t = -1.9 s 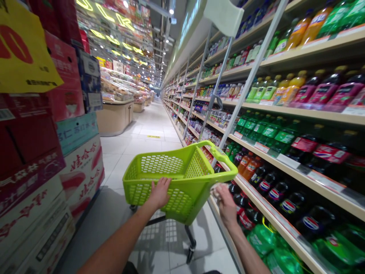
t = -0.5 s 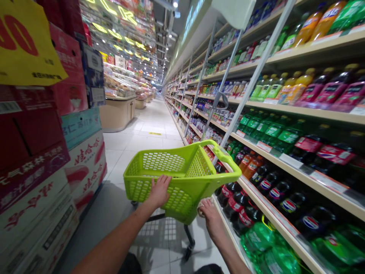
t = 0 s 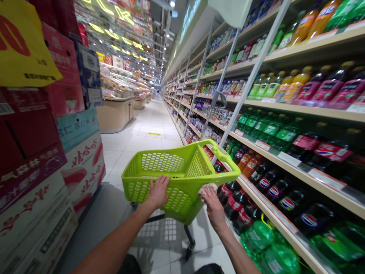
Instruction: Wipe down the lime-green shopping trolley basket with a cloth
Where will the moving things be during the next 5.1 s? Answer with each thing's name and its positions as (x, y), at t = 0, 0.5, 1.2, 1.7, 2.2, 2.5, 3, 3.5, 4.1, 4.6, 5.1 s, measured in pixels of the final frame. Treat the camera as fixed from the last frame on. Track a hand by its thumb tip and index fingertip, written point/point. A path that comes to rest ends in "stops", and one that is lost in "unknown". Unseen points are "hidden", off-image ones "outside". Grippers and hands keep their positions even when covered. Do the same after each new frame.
lime-green shopping trolley: (178, 180) (177, 179) (178, 181) (177, 181) (181, 181) (181, 182) (181, 178) (181, 178) (181, 178) (177, 171) (179, 172)
small whitish cloth: (207, 190) (209, 181) (208, 176) (200, 179) (183, 186) (177, 186) (168, 200) (149, 209) (134, 188) (157, 193) (161, 195)
left hand: (164, 195)/(170, 178) (165, 194)/(170, 178) (164, 196)/(170, 179) (163, 198)/(170, 179) (153, 199)/(159, 178) (155, 202)/(162, 180) (161, 208)/(166, 195) (153, 214)/(155, 213) (117, 194)/(123, 183) (137, 185)/(143, 174) (161, 197)/(162, 199)
right hand: (210, 201)/(201, 195) (213, 191)/(205, 186) (212, 187)/(204, 179) (201, 190)/(194, 183) (184, 195)/(177, 190) (181, 195)/(174, 190) (173, 199)/(167, 192) (148, 229)/(147, 205) (130, 198)/(126, 194) (159, 198)/(151, 192) (156, 213)/(158, 194)

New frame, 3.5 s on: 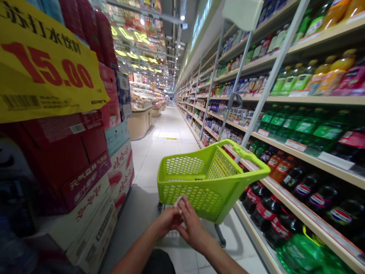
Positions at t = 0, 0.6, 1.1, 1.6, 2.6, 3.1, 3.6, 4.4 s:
lime-green shopping trolley: (209, 180) (209, 180) (203, 174) (203, 174) (203, 172) (204, 171) (203, 175) (210, 177)
small whitish cloth: (180, 209) (164, 188) (184, 194) (189, 197) (198, 196) (204, 185) (219, 178) (224, 200)
left hand: (184, 213)/(185, 213) (150, 193)/(154, 184) (167, 186)/(171, 176) (189, 198)/(190, 200) (183, 185)/(189, 175) (191, 185)/(197, 175) (192, 187)/(197, 176) (198, 187)/(200, 175)
right hand: (180, 227)/(178, 204) (161, 197)/(157, 194) (186, 199)/(179, 193) (185, 213)/(186, 195) (196, 197)/(191, 193) (204, 192)/(200, 186) (221, 189)/(216, 182) (223, 205)/(219, 198)

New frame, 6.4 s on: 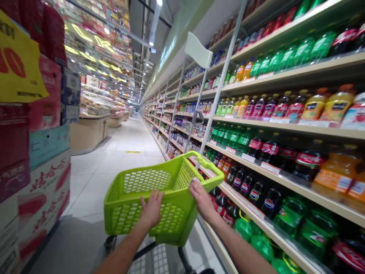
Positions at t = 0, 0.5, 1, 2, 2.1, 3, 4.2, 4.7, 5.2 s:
lime-green shopping trolley: (159, 199) (162, 200) (162, 201) (166, 200) (166, 199) (163, 205) (164, 203) (162, 203) (161, 204)
small whitish cloth: (194, 183) (188, 186) (184, 186) (174, 196) (159, 199) (146, 202) (100, 204) (110, 203) (122, 201)
left hand: (152, 211)/(163, 193) (155, 215)/(164, 195) (149, 218)/(162, 196) (167, 203)/(175, 195) (151, 207)/(162, 197) (131, 216)/(145, 203) (96, 217)/(107, 200) (105, 215)/(115, 198) (118, 212)/(128, 197)
right hand: (196, 190)/(191, 183) (192, 195)/(186, 190) (187, 195)/(182, 190) (196, 195)/(193, 188) (194, 196)/(192, 189) (187, 199)/(187, 193) stops

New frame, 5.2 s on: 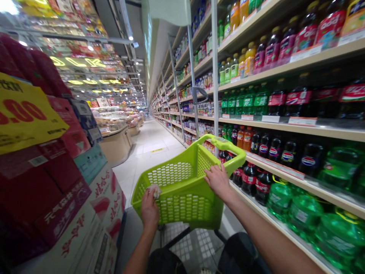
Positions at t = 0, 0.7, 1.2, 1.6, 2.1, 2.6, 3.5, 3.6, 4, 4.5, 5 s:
small whitish cloth: (154, 191) (182, 182) (181, 184) (166, 189) (156, 191) (144, 200) (181, 191) (184, 198) (198, 185) (217, 194) (226, 194)
left hand: (154, 200)/(158, 187) (180, 194)/(188, 187) (178, 191)/(180, 181) (166, 199)/(169, 187) (155, 203)/(157, 189) (142, 214)/(144, 201) (175, 203)/(181, 191) (183, 209)/(191, 200) (197, 196)/(203, 189) (213, 198)/(220, 193) (221, 188)/(224, 180)
right hand: (205, 176)/(205, 172) (205, 176)/(205, 172) (207, 176)/(206, 172) (208, 176)/(207, 171) (208, 175)/(208, 171) (209, 175)/(209, 171) (211, 174)/(210, 170) (210, 174)/(210, 170) (211, 173)/(210, 169) (229, 165)/(222, 158) (231, 166)/(223, 161)

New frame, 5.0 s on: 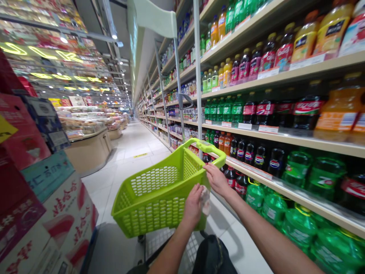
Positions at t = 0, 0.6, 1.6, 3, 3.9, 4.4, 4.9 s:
lime-green shopping trolley: (168, 193) (168, 190) (170, 193) (174, 183) (170, 171) stops
small whitish cloth: (205, 200) (221, 154) (197, 175) (187, 171) (169, 193) (185, 196) (173, 191)
left hand: (199, 195)/(203, 186) (163, 195)/(160, 184) (164, 209)/(162, 189) (141, 208)/(138, 195) (153, 212)/(161, 196) (152, 204)/(160, 191) (149, 205)/(158, 194)
right hand: (209, 172)/(202, 167) (222, 166)/(217, 155) (204, 184)/(195, 178) (194, 175)/(188, 172) (177, 201)/(168, 194) (191, 208)/(183, 199) (180, 203)/(171, 197)

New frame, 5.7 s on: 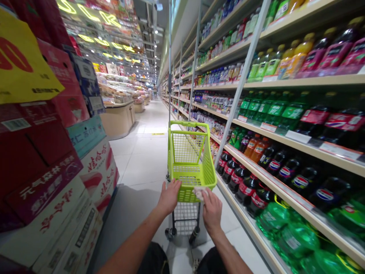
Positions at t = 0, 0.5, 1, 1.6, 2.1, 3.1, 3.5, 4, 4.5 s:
small whitish cloth: (200, 193) (211, 190) (210, 180) (197, 183) (192, 184) (184, 185) (198, 183) (197, 185) (194, 183)
left hand: (173, 195)/(182, 183) (180, 198)/(188, 186) (173, 196)/(179, 182) (174, 199)/(181, 184) (175, 200)/(182, 185) (173, 197)/(180, 183) (177, 198)/(186, 186) stops
right hand: (205, 202)/(200, 193) (217, 199)/(212, 192) (216, 191)/(211, 182) (204, 193)/(194, 186) (200, 195)/(190, 187) (190, 193)/(181, 187) (200, 192)/(193, 183) (205, 194)/(196, 187) (200, 194)/(191, 186)

